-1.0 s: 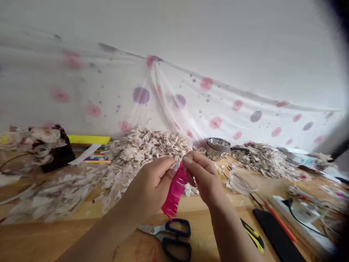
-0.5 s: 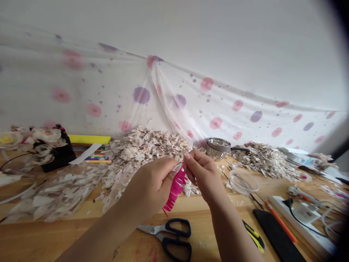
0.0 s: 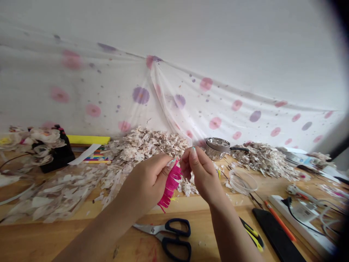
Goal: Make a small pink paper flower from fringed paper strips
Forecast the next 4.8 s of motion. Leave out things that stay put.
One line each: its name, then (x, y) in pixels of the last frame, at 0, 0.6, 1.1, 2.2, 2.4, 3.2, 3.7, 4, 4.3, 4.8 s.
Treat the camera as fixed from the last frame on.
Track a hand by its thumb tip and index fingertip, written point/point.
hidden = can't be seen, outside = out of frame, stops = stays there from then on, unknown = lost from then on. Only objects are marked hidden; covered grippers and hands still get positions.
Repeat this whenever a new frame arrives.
pink fringed paper strip with white edge: (171, 185) (169, 180) (170, 175) (169, 182) (168, 187) (163, 201) (158, 206) (157, 207) (162, 204) (172, 187)
left hand: (169, 165)/(165, 178) (167, 163)/(167, 175) (163, 164)/(170, 166) (168, 164)/(164, 177) (172, 160)/(166, 175) (174, 158)/(171, 168) (177, 161)/(174, 170) (179, 163)/(172, 173) (176, 160)/(171, 174) (176, 166)/(170, 181)
right hand: (190, 150)/(184, 165) (180, 156)/(179, 179) (179, 158)/(182, 181) (177, 159)/(181, 177) (177, 157)/(181, 173) (175, 165)/(175, 171) (178, 167)/(175, 173) (182, 168)/(173, 170) (182, 169)/(177, 170) (180, 158)/(186, 180)

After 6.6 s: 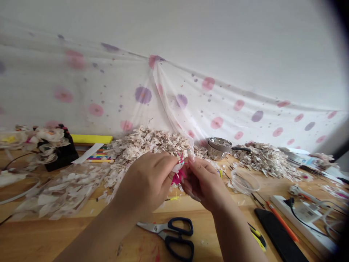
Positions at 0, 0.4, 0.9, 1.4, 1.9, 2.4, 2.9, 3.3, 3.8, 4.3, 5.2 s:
pink fringed paper strip with white edge: (179, 172) (178, 171) (180, 171) (183, 168) (181, 168) (171, 192) (175, 184) (179, 191) (160, 168) (162, 145) (175, 148)
left hand: (172, 166)/(177, 167) (170, 165)/(178, 165) (172, 166)/(178, 171) (175, 166)/(177, 170) (171, 165)/(177, 168) (178, 159)/(174, 173) (167, 151)/(174, 155) (167, 164)/(177, 175) (177, 163)/(180, 166) (178, 161)/(177, 160) (162, 163)/(157, 137)
right hand: (188, 154)/(186, 179) (186, 152)/(185, 173) (185, 152)/(188, 174) (185, 151)/(186, 175) (184, 151)/(186, 171) (183, 157)/(184, 169) (186, 155)/(186, 169) (185, 156)/(187, 172) (182, 154)/(185, 170) (180, 154)/(182, 169) (187, 150)/(186, 162)

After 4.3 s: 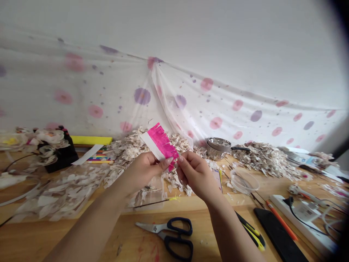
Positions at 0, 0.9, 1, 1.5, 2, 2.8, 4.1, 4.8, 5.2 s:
pink fringed paper strip with white edge: (160, 146) (173, 148) (172, 151) (171, 174) (169, 190) (180, 164) (175, 163) stops
left hand: (176, 161)/(174, 160) (160, 163)/(155, 138) (165, 164)/(159, 136) (176, 157)/(177, 166) (178, 157)/(181, 164) (174, 165)/(179, 168) (173, 164)/(177, 169) (174, 166)/(175, 165) (172, 165)/(174, 163)
right hand: (178, 154)/(180, 169) (185, 151)/(184, 162) (184, 150)/(184, 162) (184, 152)/(184, 166) (187, 159)/(186, 161) (183, 158)/(179, 162) (178, 156)/(172, 156) (180, 157)/(172, 154) (180, 156)/(172, 152)

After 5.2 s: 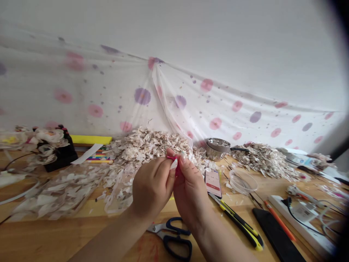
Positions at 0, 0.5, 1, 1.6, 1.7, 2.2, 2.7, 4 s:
pink fringed paper strip with white edge: (175, 164) (178, 165) (175, 161) (172, 171) (171, 171) (170, 173) (170, 172) (168, 177)
left hand: (172, 165)/(173, 163) (171, 165)/(174, 162) (168, 161)/(171, 160) (163, 163)/(170, 167) (163, 163)/(170, 166) (164, 167)/(169, 168) (165, 167)/(169, 168) (172, 163)/(166, 184)
right hand: (180, 156)/(172, 152) (184, 152)/(172, 154) (187, 150)/(178, 149) (175, 154)/(174, 181) (174, 157)/(176, 181) (174, 158)/(181, 183) (175, 166)/(176, 184) (173, 177)/(175, 184)

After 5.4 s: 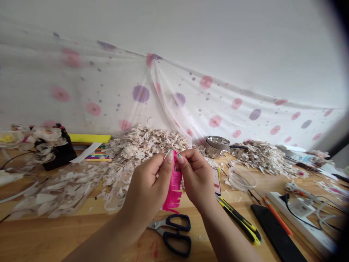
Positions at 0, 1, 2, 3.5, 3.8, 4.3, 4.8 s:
pink fringed paper strip with white edge: (173, 186) (175, 188) (176, 182) (177, 175) (171, 169) (175, 167) (175, 170)
left hand: (172, 158)/(168, 177) (175, 159)/(168, 178) (173, 160)/(165, 180) (170, 163)/(173, 174) (162, 160)/(162, 174) (170, 165)/(172, 167) (171, 162)/(172, 172)
right hand: (176, 155)/(178, 164) (181, 155)/(181, 159) (184, 148)/(184, 165) (182, 153)/(176, 152) (190, 150)/(184, 148) (180, 157)/(174, 158) (182, 157)/(174, 153)

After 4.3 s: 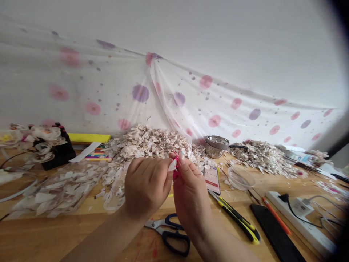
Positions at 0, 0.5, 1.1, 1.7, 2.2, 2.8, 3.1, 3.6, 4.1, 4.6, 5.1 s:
left hand: (170, 164)/(172, 166) (170, 162)/(171, 171) (171, 164)/(172, 176) (171, 163)/(172, 173) (169, 161)/(170, 174) (170, 160)/(170, 173) (170, 160)/(170, 173) (169, 160)/(171, 169) (170, 159)/(170, 168) (171, 159)/(169, 173) (169, 158)/(167, 173)
right hand: (179, 157)/(174, 158) (181, 156)/(174, 152) (180, 155)/(173, 153) (180, 153)/(176, 153) (183, 152)/(178, 149) (180, 152)/(173, 151) (177, 154)/(173, 155) (178, 152)/(173, 155) (173, 153)/(169, 152) (177, 153)/(172, 154) (179, 151)/(172, 145)

